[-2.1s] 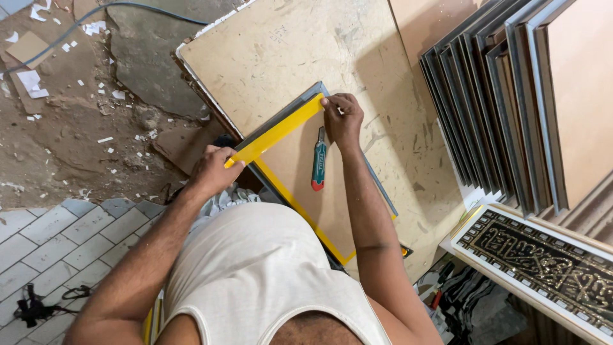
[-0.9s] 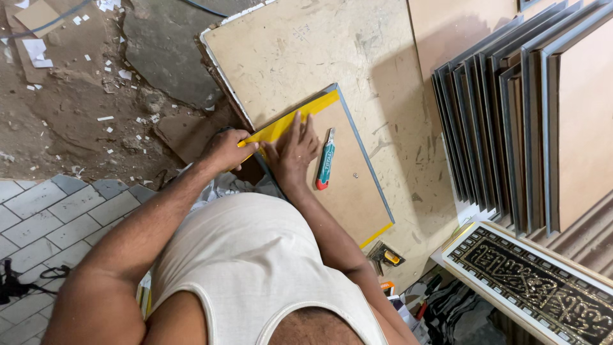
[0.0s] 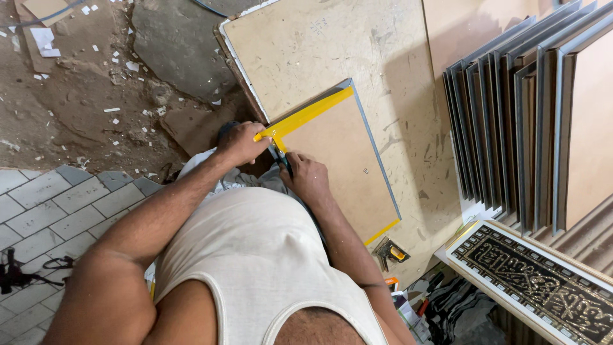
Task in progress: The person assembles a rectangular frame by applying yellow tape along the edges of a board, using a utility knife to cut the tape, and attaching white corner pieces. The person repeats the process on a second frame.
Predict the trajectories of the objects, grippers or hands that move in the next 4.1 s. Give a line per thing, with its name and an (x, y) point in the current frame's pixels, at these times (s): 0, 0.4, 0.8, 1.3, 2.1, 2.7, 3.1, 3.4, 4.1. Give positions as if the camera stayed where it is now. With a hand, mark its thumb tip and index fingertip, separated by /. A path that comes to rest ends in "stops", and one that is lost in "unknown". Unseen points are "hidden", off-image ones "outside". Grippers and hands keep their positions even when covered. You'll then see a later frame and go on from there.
roll of yellow tape: (257, 138) (259, 137) (237, 118) (260, 123) (264, 128) (322, 156) (368, 196) (360, 139) (367, 132)
teal and red utility knife: (283, 159) (294, 167) (326, 165) hidden hidden (330, 180) stops
left hand: (270, 138)/(264, 139) (266, 139)/(261, 134) (256, 129)/(242, 108) (282, 137)/(275, 120) (279, 135)/(267, 115) (329, 163)/(330, 151) (368, 205)/(377, 183) (361, 155)/(359, 139) (366, 137)/(366, 129)
right hand: (282, 168)/(287, 158) (293, 172)/(300, 162) (323, 164)/(328, 152) (299, 137)/(290, 123) (280, 141)/(285, 125) (338, 163)/(347, 154) (384, 205)/(385, 208) (407, 241)/(404, 243) (410, 230)/(408, 233)

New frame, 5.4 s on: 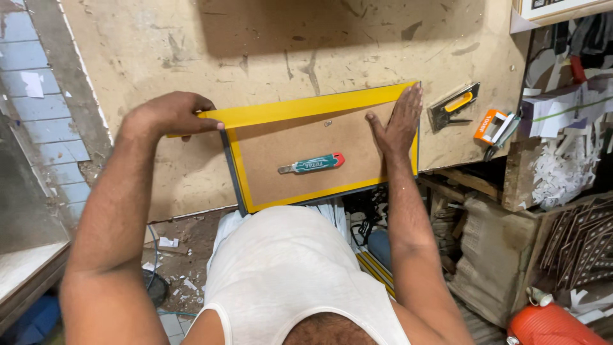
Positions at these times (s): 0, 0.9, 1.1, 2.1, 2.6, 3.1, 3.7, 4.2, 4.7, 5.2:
roll of yellow tape: (187, 125) (213, 118) (214, 116) (212, 118) (212, 115) (164, 107) stops
teal and red utility knife: (314, 164) (314, 164) (314, 164) (239, 158) (240, 160) (275, 169) stops
left hand: (221, 129)/(214, 120) (221, 129)/(219, 116) (221, 128)/(217, 116) (217, 128)/(215, 119) (212, 127)/(209, 118) (219, 119)/(212, 104) (263, 124)/(254, 118) (261, 123)/(250, 116) (255, 121)/(249, 114) (303, 164)/(278, 150)
right hand: (363, 110)/(412, 80) (282, 128)/(329, 100) (207, 168)/(236, 114) (228, 166)/(240, 157) (229, 170)/(240, 167) (265, 144)/(256, 123) (396, 104)/(397, 96) (326, 118)/(331, 100) (328, 109)/(333, 104) (476, 126)/(479, 124)

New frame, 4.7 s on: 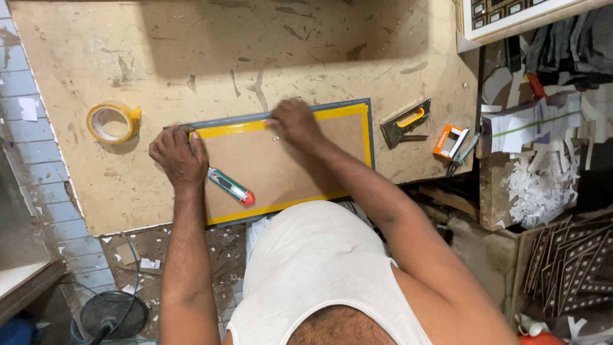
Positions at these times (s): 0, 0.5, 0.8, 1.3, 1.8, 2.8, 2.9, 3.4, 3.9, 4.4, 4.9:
rectangular picture frame with brown backing: (276, 161) (276, 161) (276, 161) (265, 162) (293, 172) (295, 170) (294, 171) (294, 172) (292, 181) (300, 195) (272, 182)
teal and red utility knife: (230, 187) (228, 186) (300, 154) (412, 81) stops
white paper corner piece: hidden hidden hidden hidden (527, 89) (420, 127) (402, 134) (416, 135) (426, 146) (428, 184) (385, 161)
left hand: (196, 135)/(190, 129) (244, 178)/(219, 164) (348, 174)/(320, 149) (323, 206)/(329, 173) (345, 197)/(351, 182) (419, 143)/(427, 120) (420, 147)/(430, 119) (426, 142)/(431, 124) (421, 156)/(428, 140) (367, 209)/(372, 178) (322, 209)/(321, 186)
right hand: (265, 123)/(271, 119) (419, 140)/(423, 139) (477, 145)/(481, 145) (507, 95)/(522, 82) (540, 84)/(540, 80) (418, 140)/(426, 131) (410, 139)/(419, 131) (407, 140)/(414, 136) (422, 149)/(436, 140) (428, 195)/(436, 178) (394, 167)/(392, 162)

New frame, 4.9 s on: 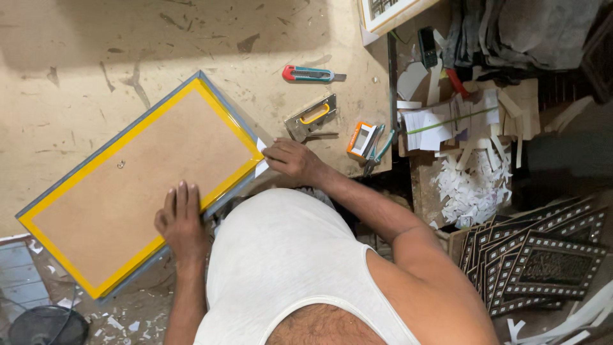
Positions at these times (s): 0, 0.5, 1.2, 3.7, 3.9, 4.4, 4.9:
rectangular picture frame with brown backing: (144, 184) (133, 184) (133, 184) (181, 172) (165, 189) outside outside
metal staple gun with yellow handle: (312, 117) (312, 117) (288, 152) (310, 122) stops
white paper corner piece: (262, 158) (257, 147) (258, 144) (278, 127) (283, 139) hidden hidden
white paper corner piece: hidden hidden hidden hidden (414, 80) (309, 106) (218, 167)
left hand: (202, 212)/(193, 187) (261, 164)/(255, 142) (262, 159)/(256, 145) (205, 208)/(173, 191) (215, 207)/(185, 187) (241, 230)/(180, 227) (215, 236)/(174, 240)
right hand: (273, 165)/(269, 159) (273, 155)/(262, 146) (285, 161)/(294, 155) (415, 76)/(415, 72) (421, 70)/(424, 65) (341, 133)/(344, 115) (253, 151)/(267, 131)

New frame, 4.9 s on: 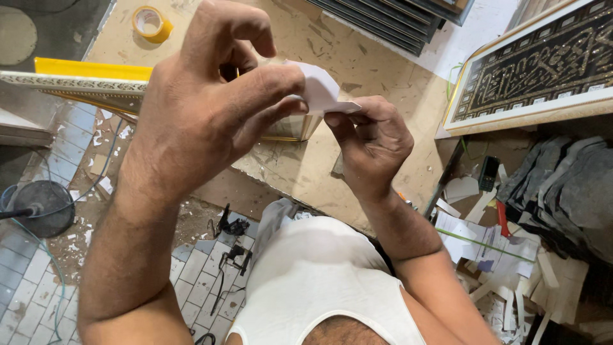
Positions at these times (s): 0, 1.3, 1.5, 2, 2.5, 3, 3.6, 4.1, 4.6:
rectangular picture frame with brown backing: (144, 94) (221, 130) (224, 130) (229, 138) (229, 138) (229, 138) (221, 139) (265, 154) (264, 139)
metal staple gun with yellow handle: (362, 170) (362, 170) (362, 170) (349, 173) (326, 184) (328, 181) (381, 162) stops
white paper corner piece: (318, 91) (306, 180) (310, 175) (313, 171) (312, 170) (314, 173) (323, 172) (331, 171) (340, 168)
left hand: (301, 108)/(294, 80) (280, 196)/(292, 174) (294, 192)/(306, 165) (315, 186)/(311, 174) (312, 184)/(311, 172) (313, 184)/(307, 162) (220, 170)/(205, 167) (239, 154)/(243, 154) (294, 161)/(276, 153)
right hand: (332, 116)/(350, 106) (313, 187)/(313, 184) (321, 182)/(315, 178) (347, 185)/(354, 172) (324, 192)/(335, 189) (324, 188)/(343, 187) (308, 185)/(299, 166) (459, 175)/(476, 168) (469, 182)/(469, 176)

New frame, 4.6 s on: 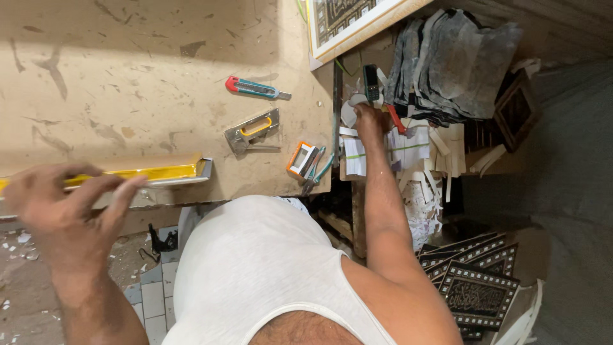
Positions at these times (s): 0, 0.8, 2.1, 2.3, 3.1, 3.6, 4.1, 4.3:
rectangular picture frame with brown backing: (86, 174) outside outside (23, 203) (67, 182) stops
metal staple gun with yellow handle: (253, 131) (253, 131) (253, 131) (253, 131) (253, 131) (249, 156) (235, 158) (238, 157)
white paper corner piece: (207, 160) hidden hidden (193, 146) (142, 61) stops
white paper corner piece: (352, 109) (195, 125) (203, 184) (205, 197) (222, 147) stops
left hand: (141, 185)/(110, 187) (179, 141)/(162, 112) (125, 204)/(106, 159) (51, 229)/(46, 206) (224, 166)/(218, 140) (226, 165)/(221, 148) (227, 162)/(223, 145) (224, 161)/(214, 134)
right hand: (348, 102)/(346, 97) (221, 140)/(230, 132) (205, 193)/(217, 177) (211, 203)/(219, 190) (238, 156)/(224, 146) (258, 166)/(268, 155) (232, 164)/(251, 162) (235, 162)/(256, 160)

